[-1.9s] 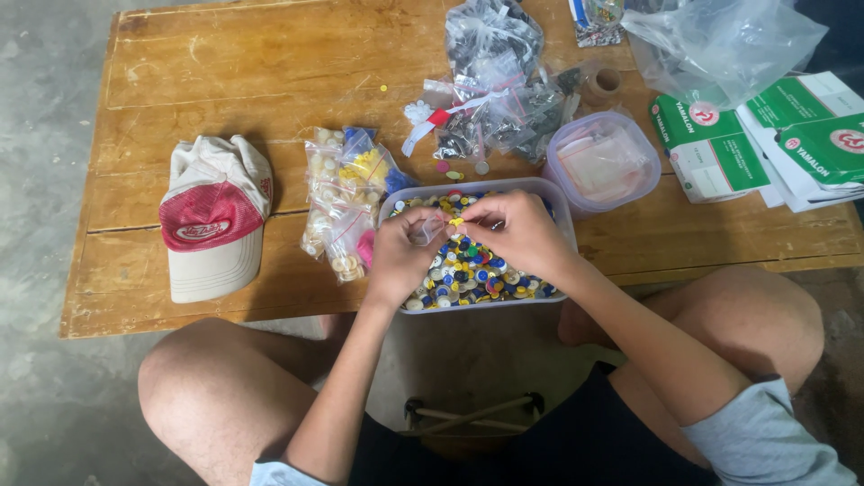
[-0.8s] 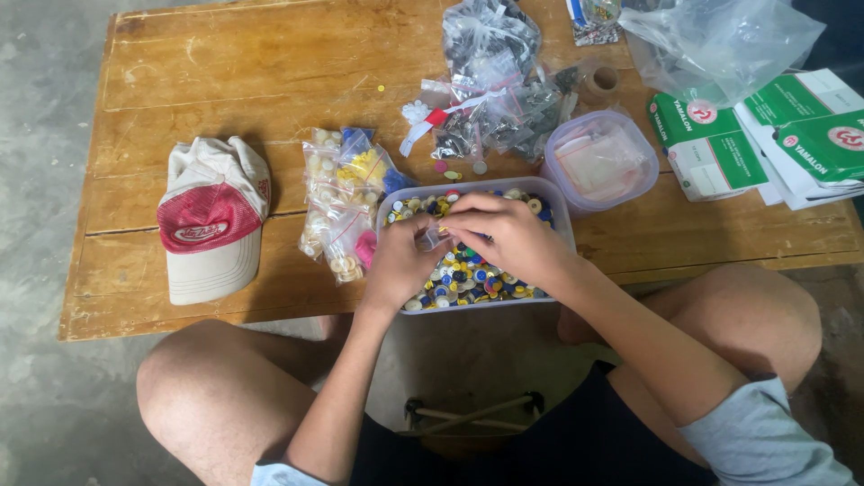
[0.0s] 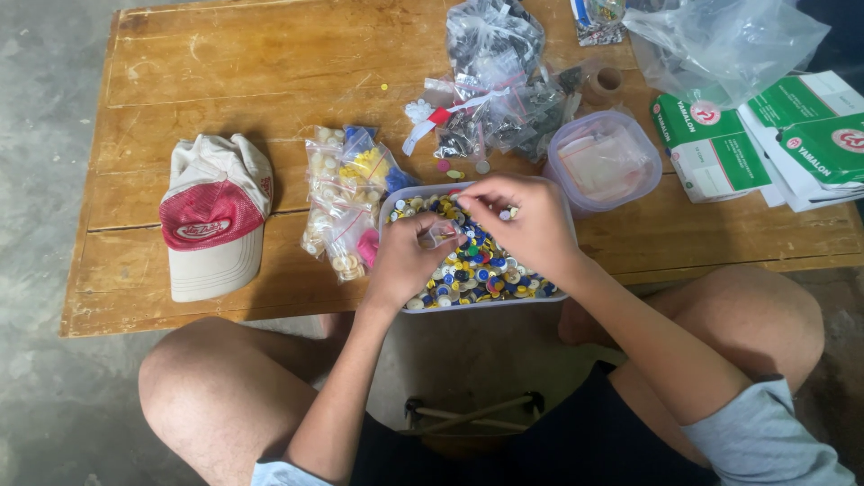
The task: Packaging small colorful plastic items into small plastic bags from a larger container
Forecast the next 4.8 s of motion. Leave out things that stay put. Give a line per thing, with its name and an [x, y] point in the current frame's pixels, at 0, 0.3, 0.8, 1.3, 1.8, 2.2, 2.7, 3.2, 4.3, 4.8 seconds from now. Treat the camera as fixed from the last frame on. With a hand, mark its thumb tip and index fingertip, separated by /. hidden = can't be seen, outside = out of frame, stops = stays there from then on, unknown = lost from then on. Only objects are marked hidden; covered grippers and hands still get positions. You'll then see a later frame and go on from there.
small clear zip bag of yellow buttons: [437, 238] [442, 239] [433, 241] [412, 228] [410, 222] [414, 217] [415, 219] [426, 217] [435, 233] [427, 221]
left hand: [456, 239]/[459, 232] [464, 240]/[465, 234] [462, 218]/[460, 217] [417, 182]/[432, 197] [381, 193]/[412, 180] [389, 182]/[427, 190] [392, 183]/[397, 197] [410, 194]/[430, 207] [443, 256]/[435, 227] [453, 211]/[441, 223]
right hand: [469, 201]/[460, 197] [461, 216]/[454, 192] [489, 170]/[488, 197] [465, 251]/[461, 240] [462, 242]/[456, 230] [461, 266]/[448, 246] [474, 237]/[465, 226] [459, 255]/[452, 249] stops

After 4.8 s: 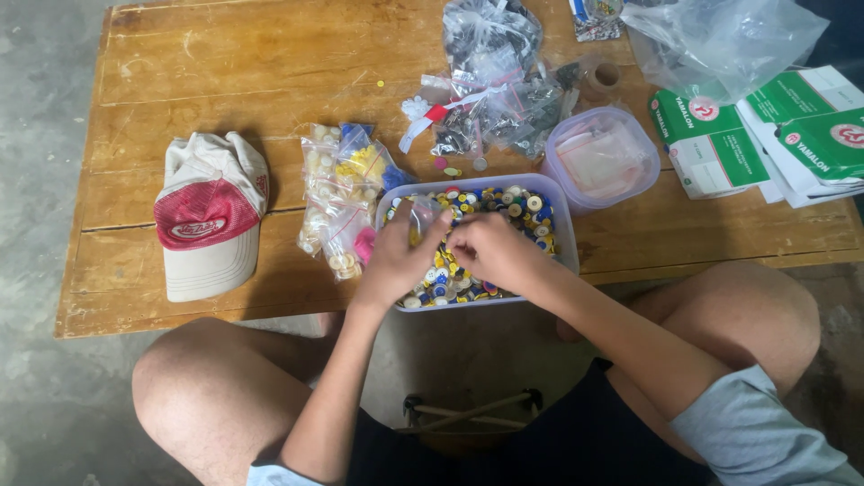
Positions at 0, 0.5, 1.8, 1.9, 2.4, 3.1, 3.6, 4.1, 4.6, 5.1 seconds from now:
small clear zip bag of yellow buttons: [424, 220] [436, 216] [416, 213] [417, 215] [437, 229] [426, 221] [437, 225] [420, 217] [436, 233] [435, 228]
left hand: [450, 209]/[438, 222] [423, 191]/[448, 208] [449, 211]/[420, 199] [438, 214]/[418, 202] [436, 247]/[440, 226] [436, 228]/[448, 217] [459, 236]/[449, 200] [431, 222]/[431, 210] [431, 246]/[438, 223] [434, 244]/[435, 218]
right hand: [458, 251]/[451, 253] [470, 200]/[460, 191] [473, 231]/[465, 220] [475, 232]/[469, 223] [473, 240]/[470, 235] [463, 228]/[454, 217] [460, 211]/[452, 202] [469, 223]/[458, 220] [467, 235]/[462, 218] [468, 224]/[464, 224]

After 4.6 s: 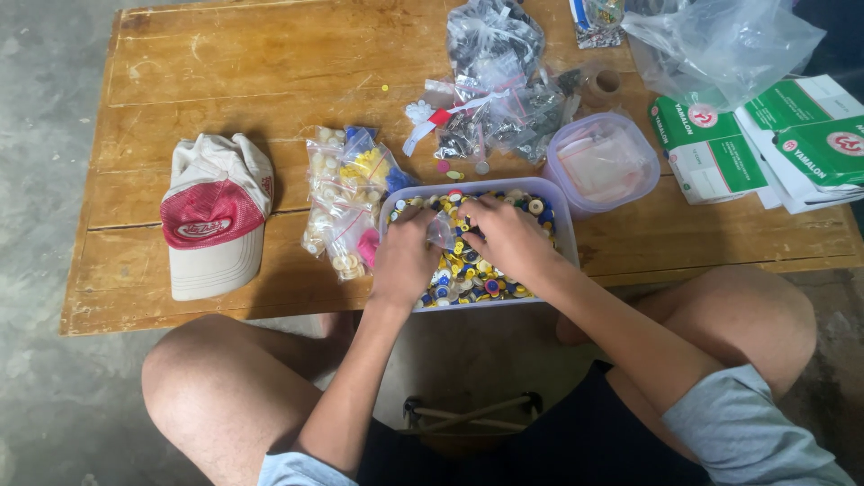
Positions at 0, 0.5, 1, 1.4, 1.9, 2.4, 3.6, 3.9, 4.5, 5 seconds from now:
small clear zip bag of yellow buttons: [439, 232] [437, 228] [436, 224] [434, 224] [411, 215] [420, 213] [429, 226] [415, 224] [418, 225] [421, 227]
left hand: [434, 245]/[440, 222] [437, 243]/[437, 218] [464, 228]/[435, 208] [466, 228]/[434, 211] [438, 195]/[430, 198] [445, 200]/[421, 197] [424, 187]/[444, 201] [395, 169]/[387, 194] [424, 203]/[406, 194] [430, 205]/[408, 190]
right hand: [469, 235]/[464, 218] [470, 224]/[466, 224] [482, 215]/[476, 216] [478, 222]/[477, 223] [478, 229]/[473, 227] [472, 232]/[466, 231] [486, 203]/[473, 192] [472, 232]/[467, 219] [469, 254]/[460, 223] [469, 239]/[462, 225]

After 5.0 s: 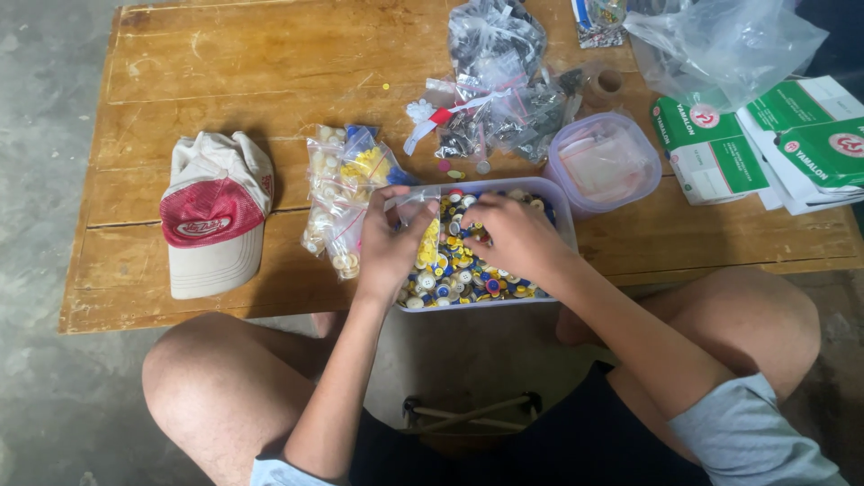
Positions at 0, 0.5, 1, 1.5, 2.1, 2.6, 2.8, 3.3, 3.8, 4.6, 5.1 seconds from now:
small clear zip bag of yellow buttons: [423, 225] [428, 216] [423, 218] [433, 217] [441, 211] [423, 206] [426, 202] [430, 207] [435, 222] [429, 214] [429, 213]
handful of yellow buttons: hidden hidden hidden hidden hidden hidden hidden hidden [466, 237] [459, 216] [462, 212]
left hand: [432, 204]/[410, 188] [452, 229]/[410, 187] [438, 215]/[432, 206] [443, 220]/[442, 212] [451, 213]/[455, 211] [437, 205]/[421, 193] [438, 203]/[433, 200] [438, 206]/[435, 199] [462, 230]/[442, 212] [452, 225]/[454, 209] [450, 218]/[453, 207]
right hand: [471, 238]/[463, 224] [464, 246]/[456, 242] [465, 227]/[454, 224] [480, 193]/[470, 186] [468, 197]/[452, 187] [479, 248]/[469, 247] [492, 236]/[481, 235] [470, 256]/[468, 251] [466, 237]/[458, 235] [460, 225]/[450, 211] [467, 208]/[456, 201]

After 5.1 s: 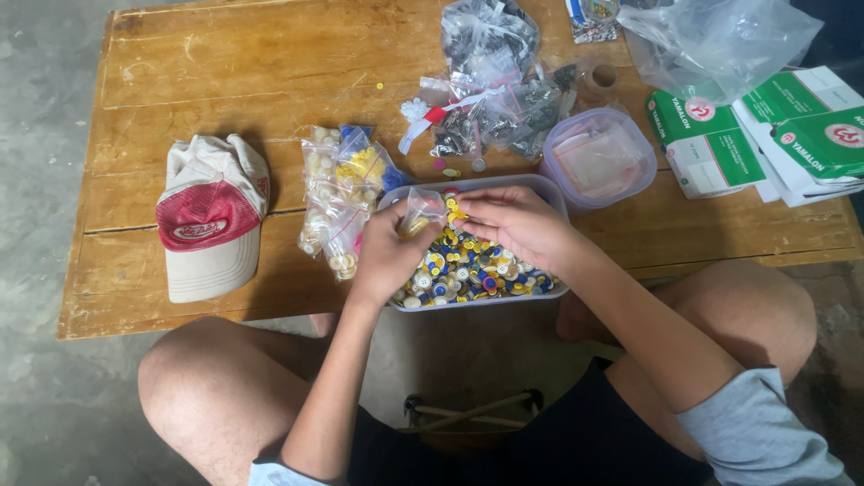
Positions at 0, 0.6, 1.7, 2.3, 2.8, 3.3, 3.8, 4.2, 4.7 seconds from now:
small clear zip bag of yellow buttons: [423, 213] [429, 217] [462, 238] [440, 227] [432, 220] [436, 223] [434, 224] [436, 223] [438, 234]
handful of yellow buttons: [456, 212] [465, 213] hidden [468, 221] [466, 223] [469, 219] [469, 226] stops
left hand: [443, 218]/[447, 207] [452, 220]/[451, 206] [448, 246]/[475, 222] [438, 241]/[448, 221] [434, 223]/[448, 211] [443, 231]/[461, 209] [444, 231]/[458, 209] [449, 227]/[463, 206] [440, 245]/[455, 227]
right hand: [461, 208]/[450, 200] [463, 199]/[452, 201] [467, 202]/[448, 213] [462, 188]/[452, 201] [459, 196]/[449, 204] [464, 198]/[446, 205] [459, 202]/[440, 209] [462, 197]/[438, 213] [466, 186]/[442, 210]

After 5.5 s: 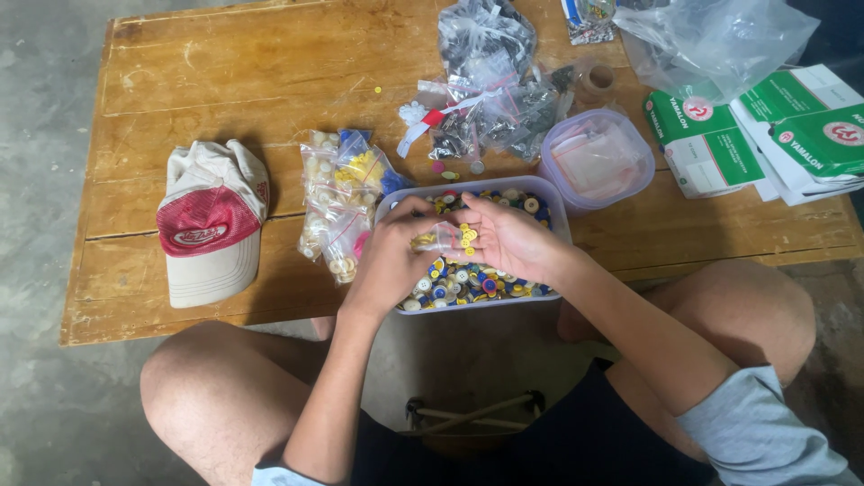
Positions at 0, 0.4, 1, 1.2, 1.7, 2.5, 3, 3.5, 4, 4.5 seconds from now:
small clear zip bag of yellow buttons: [436, 239] [424, 224] [445, 239] [449, 242] [450, 239] [446, 228] [396, 225] [394, 218] [410, 212] [399, 209]
handful of yellow buttons: [467, 238] [483, 225] [484, 211] [477, 218] [466, 221] hidden hidden hidden hidden hidden
left hand: [442, 246]/[453, 228] [446, 231]/[439, 210] [457, 254]/[445, 240] [463, 251]/[447, 244] [464, 248]/[448, 246] [463, 229]/[449, 221] [392, 178]/[397, 193] [396, 191]/[404, 204] [423, 203]/[424, 206] [406, 199]/[416, 204]
right hand: [460, 192]/[442, 217] [466, 202]/[459, 216] [488, 184]/[461, 189] [481, 209]/[466, 195] [473, 226]/[456, 200] [470, 202]/[458, 172] [411, 299]/[398, 283] [484, 249]/[485, 238] [464, 243]/[473, 223] [469, 227]/[450, 212]

